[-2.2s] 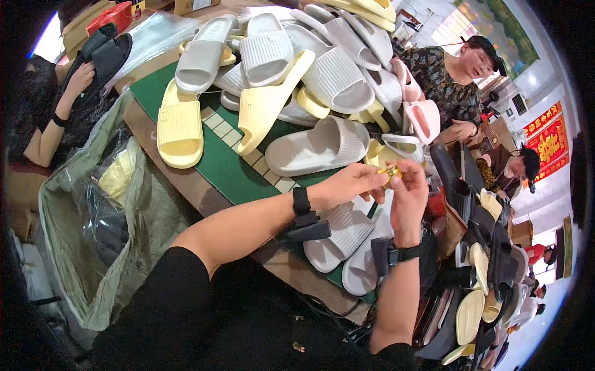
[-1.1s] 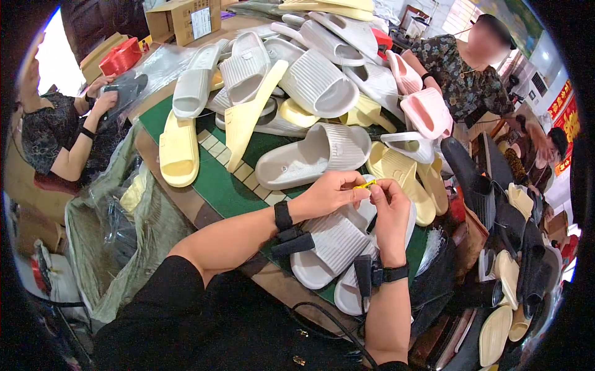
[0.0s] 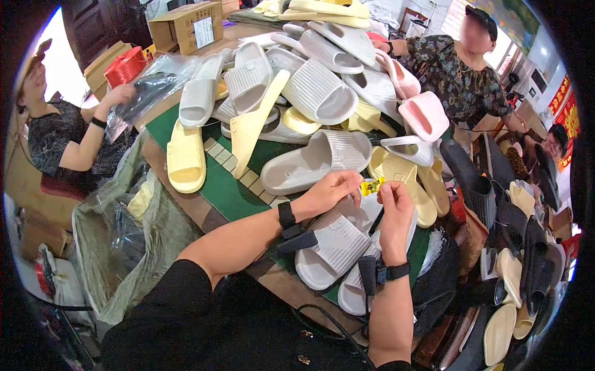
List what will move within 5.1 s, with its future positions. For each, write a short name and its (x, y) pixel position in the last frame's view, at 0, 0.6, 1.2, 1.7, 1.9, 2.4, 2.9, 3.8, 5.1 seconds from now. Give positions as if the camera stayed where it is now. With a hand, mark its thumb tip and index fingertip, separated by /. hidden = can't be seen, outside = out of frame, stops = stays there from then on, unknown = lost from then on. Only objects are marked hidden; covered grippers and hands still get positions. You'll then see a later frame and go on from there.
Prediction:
small yellow tag: (372, 186) (370, 175) (366, 175) (354, 175) (354, 182) (160, 109) hidden hidden hidden
left hand: (360, 180)/(365, 193) (369, 180)/(361, 187) (360, 181)/(353, 187) (349, 182)/(342, 191) (344, 186)/(339, 195) (163, 119)/(165, 126) (163, 149)/(166, 156) (106, 307)/(132, 300) (366, 264)/(365, 240)
right hand: (383, 185)/(379, 190) (378, 183)/(375, 191) (379, 178)/(375, 183) (367, 181)/(365, 186) (367, 184)/(363, 187) (372, 179)/(370, 188) (432, 208)/(427, 214) (467, 339)/(459, 335) (403, 258)/(404, 253)

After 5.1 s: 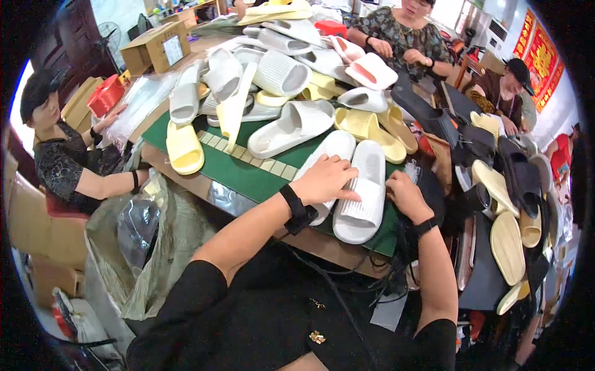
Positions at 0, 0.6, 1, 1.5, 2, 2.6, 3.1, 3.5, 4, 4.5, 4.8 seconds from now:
left hand: (354, 198)/(348, 179) (355, 194)/(349, 175) (308, 170)/(308, 161) (278, 195)/(278, 188) (272, 197)/(270, 191) (314, 203)/(304, 196) (312, 201)/(306, 198) (304, 212)/(296, 199) (285, 210)/(283, 206) (303, 238)/(305, 231) (307, 247)/(312, 234)
right hand: (389, 193)/(389, 189) (451, 148)/(450, 152) (432, 133)/(431, 136) (401, 128)/(402, 131) (379, 150)/(380, 152) (374, 161)/(376, 162) (390, 151)/(391, 156) (379, 159)/(380, 160) (365, 174)/(366, 174) (365, 157)/(365, 157) (364, 151)/(365, 152)

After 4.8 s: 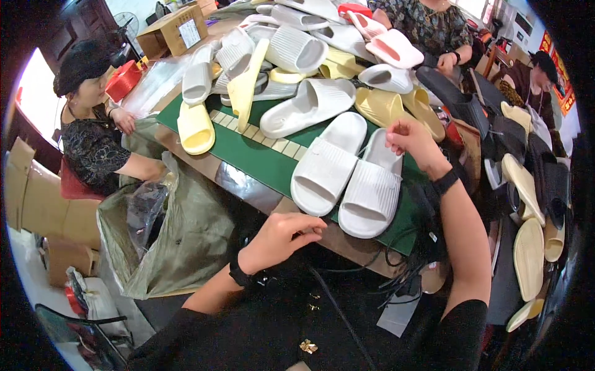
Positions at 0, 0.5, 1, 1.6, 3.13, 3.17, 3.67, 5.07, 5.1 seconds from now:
thin white string: hidden hidden hidden hidden (350, 178) (350, 179) (360, 177) (364, 182) (363, 182)
left hand: (316, 238)/(321, 224) (301, 208)/(308, 198) (297, 180)/(311, 157) (342, 214)/(353, 196) (346, 179)/(348, 180) (346, 178)/(349, 179) (344, 184)/(344, 180) (354, 195)/(352, 193) (354, 195)/(353, 193)
right hand: (387, 135)/(388, 136) (382, 132)/(383, 131) (387, 146)/(387, 140) (383, 174)/(377, 165) (358, 190)/(350, 180) (357, 191)/(350, 181) (376, 174)/(372, 171) (370, 181)/(372, 186) (372, 180)/(373, 186)

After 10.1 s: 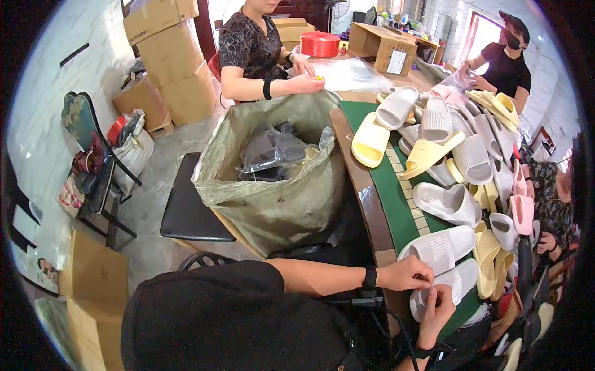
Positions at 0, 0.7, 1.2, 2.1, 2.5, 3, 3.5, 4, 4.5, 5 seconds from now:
small yellow tag: (319, 79) (319, 79) (319, 79) (319, 79) (319, 79) (319, 79) (319, 79) (442, 326) (556, 257) (537, 263)
left hand: (426, 288)/(427, 284) (424, 287)/(425, 284) (425, 288)/(425, 285) (420, 283)/(422, 279) (420, 284)/(423, 280) (418, 290)/(425, 284) (421, 288)/(421, 286) (395, 177)/(399, 190) (408, 209)/(405, 214) (398, 210)/(396, 217)
right hand: (434, 288)/(433, 291) (431, 288)/(431, 290) (431, 289)/(431, 292) (426, 287)/(427, 288) (427, 287)/(430, 288) (426, 294)/(432, 292) (476, 342)/(479, 335) (444, 327)/(451, 319) (555, 271)/(562, 263) (540, 276)/(539, 275)

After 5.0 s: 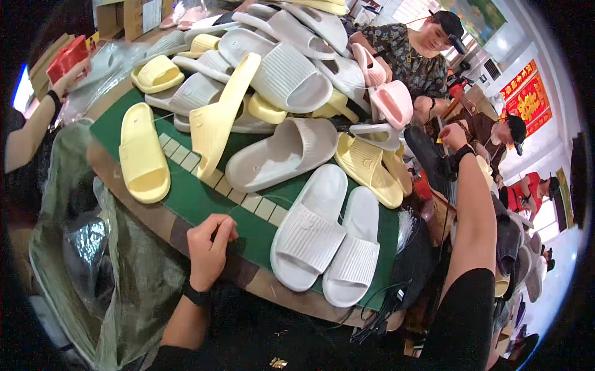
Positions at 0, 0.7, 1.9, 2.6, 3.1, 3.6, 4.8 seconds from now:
pair of light gray slippers: (330, 237) (330, 237) (330, 237) (330, 237) (335, 234) (212, 118) (166, 86)
thin white string: hidden hidden (344, 271) (441, 244) (422, 260) (416, 274) (397, 282)
left hand: (227, 220)/(231, 225) (230, 225)/(238, 231) (354, 258)/(352, 257) (347, 248)/(341, 230) (352, 251)/(339, 234) (231, 123)/(197, 114) (343, 271)/(344, 262)
right hand: (441, 136)/(439, 136) (439, 149)/(431, 141) (344, 296)/(336, 288) (465, 235)/(455, 241) (438, 252)/(431, 257) (436, 262)/(430, 264) (396, 291)/(399, 289)

